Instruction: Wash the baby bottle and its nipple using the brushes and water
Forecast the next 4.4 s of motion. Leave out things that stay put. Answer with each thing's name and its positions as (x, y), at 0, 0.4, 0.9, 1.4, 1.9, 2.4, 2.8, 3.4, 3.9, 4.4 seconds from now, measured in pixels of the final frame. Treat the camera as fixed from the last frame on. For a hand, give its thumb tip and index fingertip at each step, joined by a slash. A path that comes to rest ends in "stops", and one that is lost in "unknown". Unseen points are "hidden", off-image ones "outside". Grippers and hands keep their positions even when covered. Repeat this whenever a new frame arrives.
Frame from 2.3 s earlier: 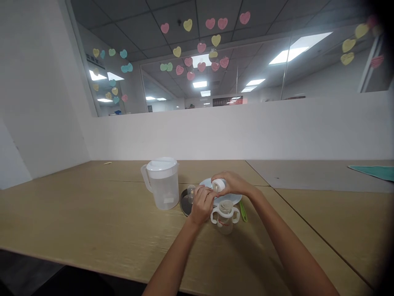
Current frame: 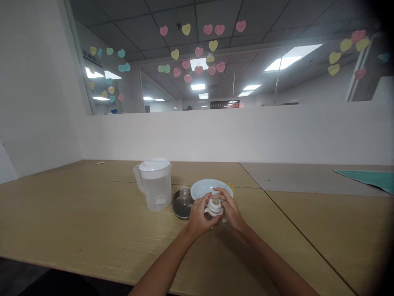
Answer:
clear dome bottle cap: (185, 196) (185, 196) (185, 196) (185, 196) (185, 196) (185, 196) (183, 193) (184, 186) (215, 200) (215, 203)
left hand: (219, 216)/(212, 194) (218, 216)/(210, 191) (216, 215)/(210, 196) (220, 217)/(215, 198) (218, 219)/(213, 195) (219, 224)/(214, 195) (188, 202)/(186, 186) (187, 190)/(184, 181) (215, 207)/(218, 195) (215, 206)/(217, 196)
right hand: (221, 202)/(214, 191) (220, 198)/(217, 191) (219, 215)/(215, 215) (222, 206)/(221, 194) (214, 204)/(214, 203) (211, 204)/(215, 200) (211, 205)/(214, 201) (210, 209)/(214, 196) (213, 207)/(217, 189) (213, 206)/(216, 191)

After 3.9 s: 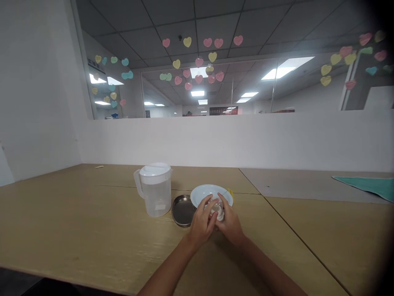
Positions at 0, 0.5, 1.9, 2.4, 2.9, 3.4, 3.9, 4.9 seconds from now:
clear dome bottle cap: (215, 206) (215, 209) (221, 207) (236, 196) (223, 201) hidden hidden hidden
left hand: (215, 213)/(218, 201) (215, 212)/(217, 202) (224, 227)/(217, 207) (225, 229)/(217, 208) (226, 229)/(217, 206) (226, 229)/(218, 207) (221, 226)/(213, 199) (224, 226)/(213, 199)
right hand: (213, 213)/(217, 194) (213, 212)/(216, 197) (218, 211)/(218, 197) (233, 201)/(241, 188) (228, 204)/(222, 196) (226, 200)/(225, 190) (215, 212)/(222, 193) (229, 204)/(226, 194)

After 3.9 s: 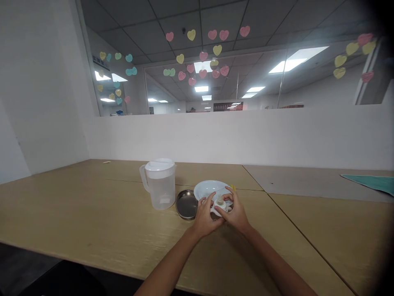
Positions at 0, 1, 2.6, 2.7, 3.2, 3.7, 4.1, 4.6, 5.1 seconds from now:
white bottle collar ring: (220, 205) (223, 201) (246, 185) (245, 187) (234, 191) (228, 192) (228, 192) (225, 191) (229, 190)
silicone nipple with straw: (220, 200) (224, 195) (252, 190) (251, 190) (235, 194) (230, 193) (230, 192) (230, 191) (234, 192)
right hand: (217, 206)/(225, 188) (232, 199)/(229, 189) (242, 187)/(245, 187) (240, 188)/(245, 188) (229, 194)/(238, 188) (225, 196)/(226, 192) (225, 197)/(226, 190) (226, 195)/(227, 186) (230, 194)/(232, 191)

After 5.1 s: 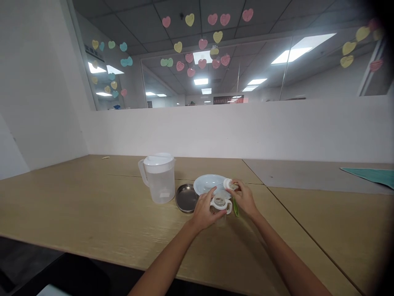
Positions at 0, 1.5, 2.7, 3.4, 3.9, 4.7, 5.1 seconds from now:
white bottle collar ring: (228, 184) hidden (223, 191) stops
translucent pitcher with white lid: (161, 178) (161, 178) (161, 178) (161, 178) (161, 178) (160, 176) (178, 172)
left hand: (227, 213)/(216, 187) (226, 212)/(218, 189) (226, 212)/(218, 189) (226, 212)/(218, 189) (211, 197)/(202, 180) (173, 181)/(146, 180) (182, 185)/(170, 173)
right hand: (229, 188)/(231, 185) (231, 191)/(225, 183) (225, 190)/(223, 189) (227, 191)/(225, 188) (225, 193)/(225, 195) (232, 187)/(226, 190) (223, 198)/(226, 210)

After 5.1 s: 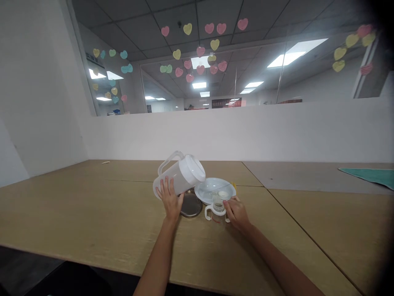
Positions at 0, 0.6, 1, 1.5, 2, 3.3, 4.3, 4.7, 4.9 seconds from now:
translucent pitcher with white lid: (180, 177) (187, 179) (188, 180) (187, 175) (193, 181) (162, 178) stops
yellow sponge brush with green handle: (237, 210) (237, 210) (237, 210) (237, 210) (237, 210) (237, 210) (232, 186) (242, 186) (249, 185)
left hand: (184, 189)/(172, 178) (187, 192)/(186, 180) (187, 193)/(188, 180) (191, 190)/(174, 177) (191, 196)/(176, 183) (169, 188)/(148, 181) (192, 186)/(193, 175) (213, 196)/(218, 197) (214, 198)/(217, 199)
right hand: (225, 202)/(228, 213) (223, 203)/(226, 215) (224, 204)/(226, 215) (224, 203)/(226, 215) (224, 202)/(227, 213) (228, 204)/(226, 209) (233, 203)/(234, 202) (243, 196)/(243, 196) (249, 194)/(250, 193)

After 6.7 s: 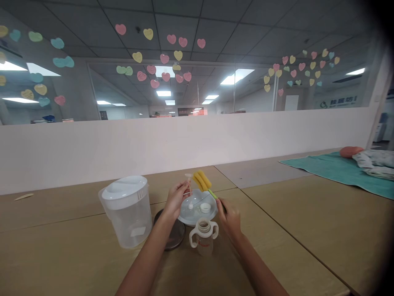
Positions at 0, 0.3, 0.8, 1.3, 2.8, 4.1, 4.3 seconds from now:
yellow sponge brush with green handle: (209, 190) (209, 189) (206, 194) (207, 192) (203, 197) (207, 193) (207, 193)
left hand: (191, 182)/(191, 184) (191, 181)/(190, 184) (168, 202)/(170, 204) unknown
right hand: (219, 202)/(215, 201) (218, 202)/(214, 201) (216, 205)/(213, 205) (218, 203)/(215, 202) (215, 209)/(215, 204) (217, 203)/(218, 202) (217, 203)/(219, 202)

